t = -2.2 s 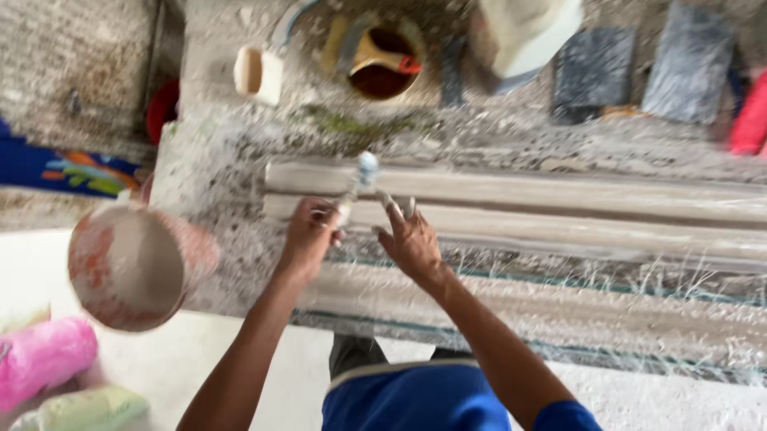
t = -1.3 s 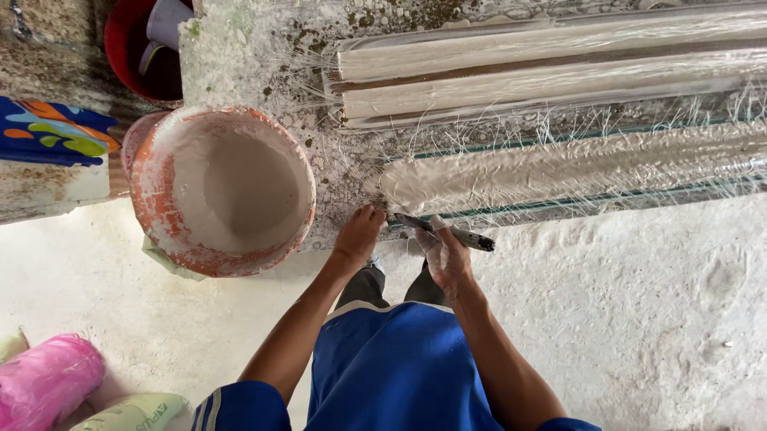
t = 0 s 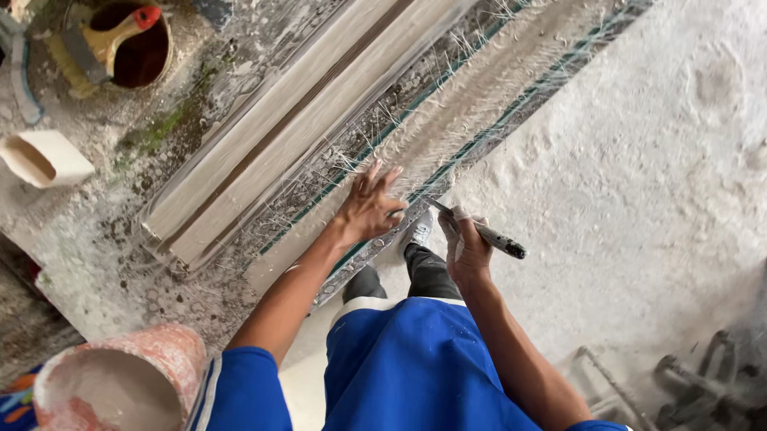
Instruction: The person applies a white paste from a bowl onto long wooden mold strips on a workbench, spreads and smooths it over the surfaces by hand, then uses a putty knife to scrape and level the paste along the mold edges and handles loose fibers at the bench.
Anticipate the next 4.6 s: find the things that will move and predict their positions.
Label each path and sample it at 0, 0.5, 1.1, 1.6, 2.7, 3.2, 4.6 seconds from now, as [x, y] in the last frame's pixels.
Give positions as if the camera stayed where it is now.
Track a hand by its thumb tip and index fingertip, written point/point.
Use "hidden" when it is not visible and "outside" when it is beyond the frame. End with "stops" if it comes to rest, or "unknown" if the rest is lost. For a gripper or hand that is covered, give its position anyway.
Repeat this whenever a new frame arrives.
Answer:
paste-covered putty knife: [477, 229] [432, 218] [590, 80] outside outside outside outside
left hand: [395, 219]/[397, 209] [365, 249]/[377, 238] [485, 132]/[496, 125] [615, 10]/[624, 7] outside outside outside
right hand: [461, 213]/[461, 215] [417, 205]/[421, 209] [572, 60]/[574, 69] outside outside outside outside

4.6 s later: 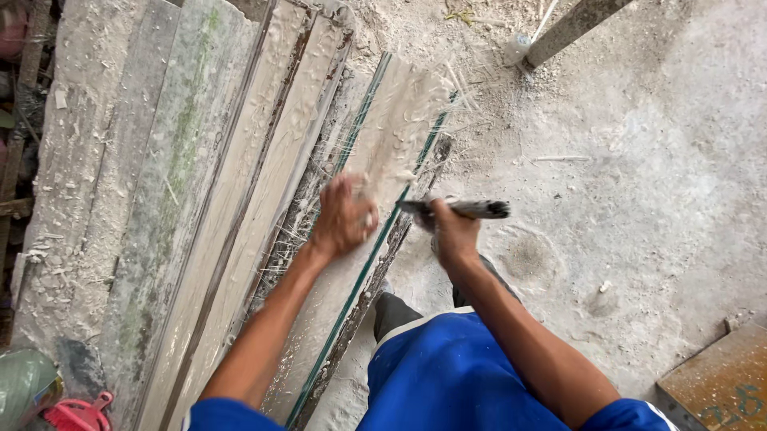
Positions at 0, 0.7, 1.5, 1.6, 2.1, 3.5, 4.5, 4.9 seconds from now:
paste-covered putty knife: [455, 208] [524, 65] [578, 151] [577, 138] [533, 71] [533, 28] [409, 19] outside
left hand: [386, 216]/[377, 214] [424, 161]/[426, 147] [470, 150]/[468, 141] [463, 148]/[458, 137] [416, 118]/[393, 98] [408, 67]/[361, 33] [390, 76]/[362, 71] [412, 45]/[372, 62]
right hand: [432, 198]/[430, 205] [496, 47]/[511, 57] [562, 131]/[568, 133] [558, 121]/[564, 123] [505, 63]/[504, 73] [508, 15]/[500, 30] [382, 31]/[388, 39] [361, 10]/[365, 13]

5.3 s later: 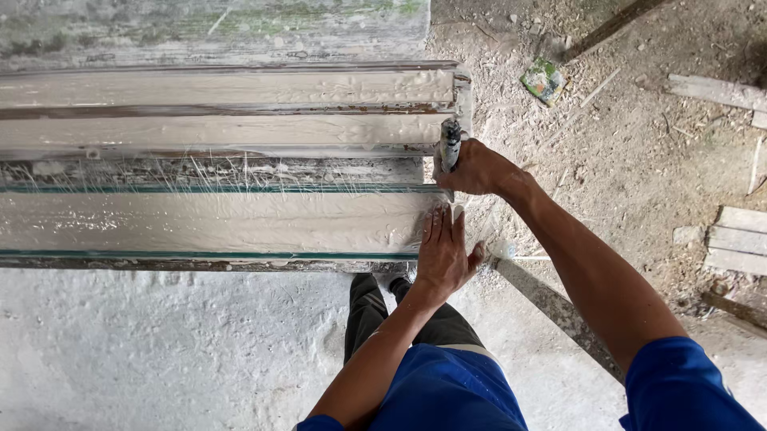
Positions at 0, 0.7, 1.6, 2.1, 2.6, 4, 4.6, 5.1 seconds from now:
paste-covered putty knife: [449, 153] [408, 131] [310, 153] [188, 137] [26, 128] outside outside outside
left hand: [482, 238]/[457, 205] [460, 209]/[436, 185] [416, 211]/[396, 179] [297, 208]/[277, 178] [164, 200]/[154, 177] outside outside outside
right hand: [434, 179]/[455, 168] [382, 156]/[387, 155] [312, 184]/[322, 180] [187, 168]/[202, 161] [25, 158]/[40, 150] outside outside outside

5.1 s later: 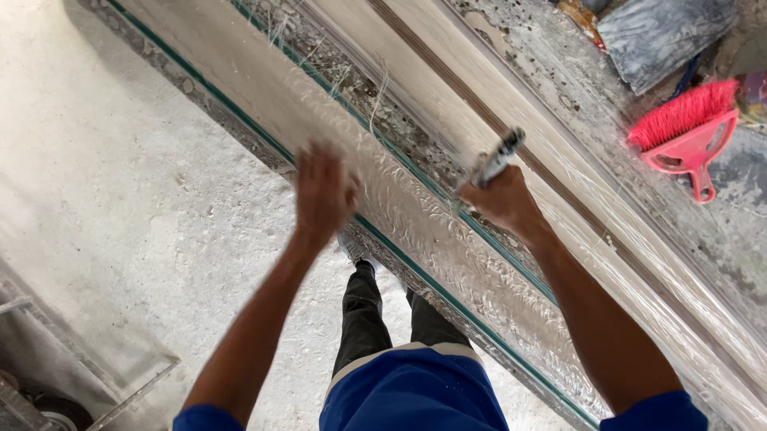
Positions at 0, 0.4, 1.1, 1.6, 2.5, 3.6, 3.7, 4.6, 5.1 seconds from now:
paste-covered putty knife: [491, 165] [482, 195] outside [331, 5] [385, 58] outside outside [428, 56] [441, 102]
left hand: [361, 175]/[353, 166] [493, 294]/[495, 259] [360, 151]/[360, 118] [241, 34]/[218, 4] outside [260, 11]/outside [251, 4]/outside outside outside
right hand: [461, 188]/[469, 191] [463, 213]/[468, 215] [282, 24]/[301, 30] [298, 25]/[309, 26] [352, 53]/[353, 50] outside outside [407, 53]/[403, 66] [412, 100]/[410, 101]

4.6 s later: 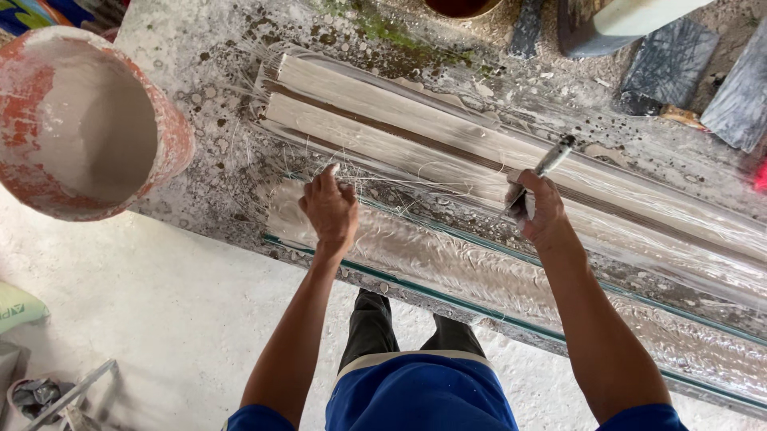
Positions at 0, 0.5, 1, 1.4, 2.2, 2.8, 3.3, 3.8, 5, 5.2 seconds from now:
paste-covered putty knife: [541, 171] [567, 203] [439, 241] [402, 246] [518, 281] [523, 273] [501, 237] [527, 252] [568, 298] [574, 297]
loose white fiber strands: [354, 177] [337, 181] [254, 164] [256, 176] [363, 179] [449, 187] [481, 183] [559, 214] stops
left hand: [349, 184]/[335, 165] [324, 187]/[302, 162] [252, 181]/[211, 158] [246, 187]/[225, 157] [410, 213]/[411, 203] [397, 184]/[400, 172] [395, 177]/[398, 160] [423, 230]/[430, 211] [476, 184]/[477, 179] [481, 216]/[479, 217]
right hand: [520, 174]/[516, 183] [537, 207]/[535, 208] [426, 266]/[422, 259] [395, 271]/[404, 251] [498, 279]/[491, 270] [517, 259]/[502, 272] [485, 233]/[484, 228] [528, 250]/[530, 250] [544, 275]/[553, 269] [553, 277]/[562, 270]

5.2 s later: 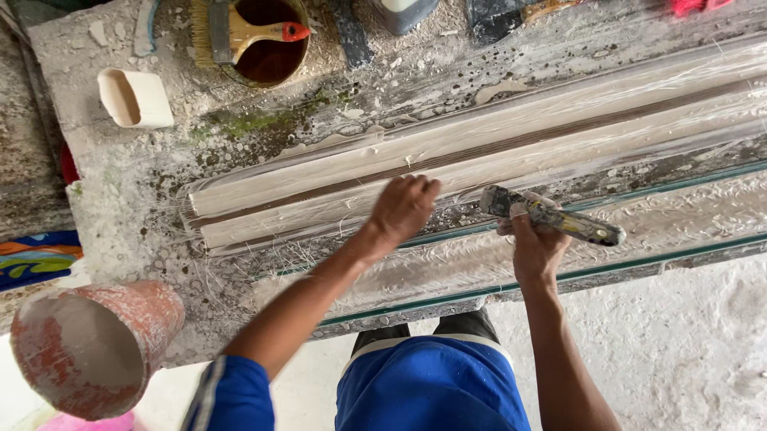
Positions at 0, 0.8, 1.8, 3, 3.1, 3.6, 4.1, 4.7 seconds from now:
paste-covered putty knife: [551, 215] [453, 190] [430, 205] [428, 199] [431, 198] [399, 194] [376, 181] [393, 188]
loose white fiber strands: [306, 249] [340, 216] [286, 238] [265, 238] [253, 243] [267, 244] [215, 261] [302, 239]
left hand: [428, 190]/[428, 192] [330, 209]/[334, 198] [372, 251]/[365, 230] [252, 215]/[249, 206] [241, 225]/[235, 217] [298, 239]/[279, 235] [245, 269]/[224, 268] [333, 265]/[312, 247]
right hand: [519, 209]/[529, 196] [428, 191]/[427, 187] [404, 209]/[407, 204] [403, 203]/[403, 202] [402, 203]/[402, 201] [372, 201]/[374, 195] [353, 195]/[354, 183] [378, 205]/[375, 190]

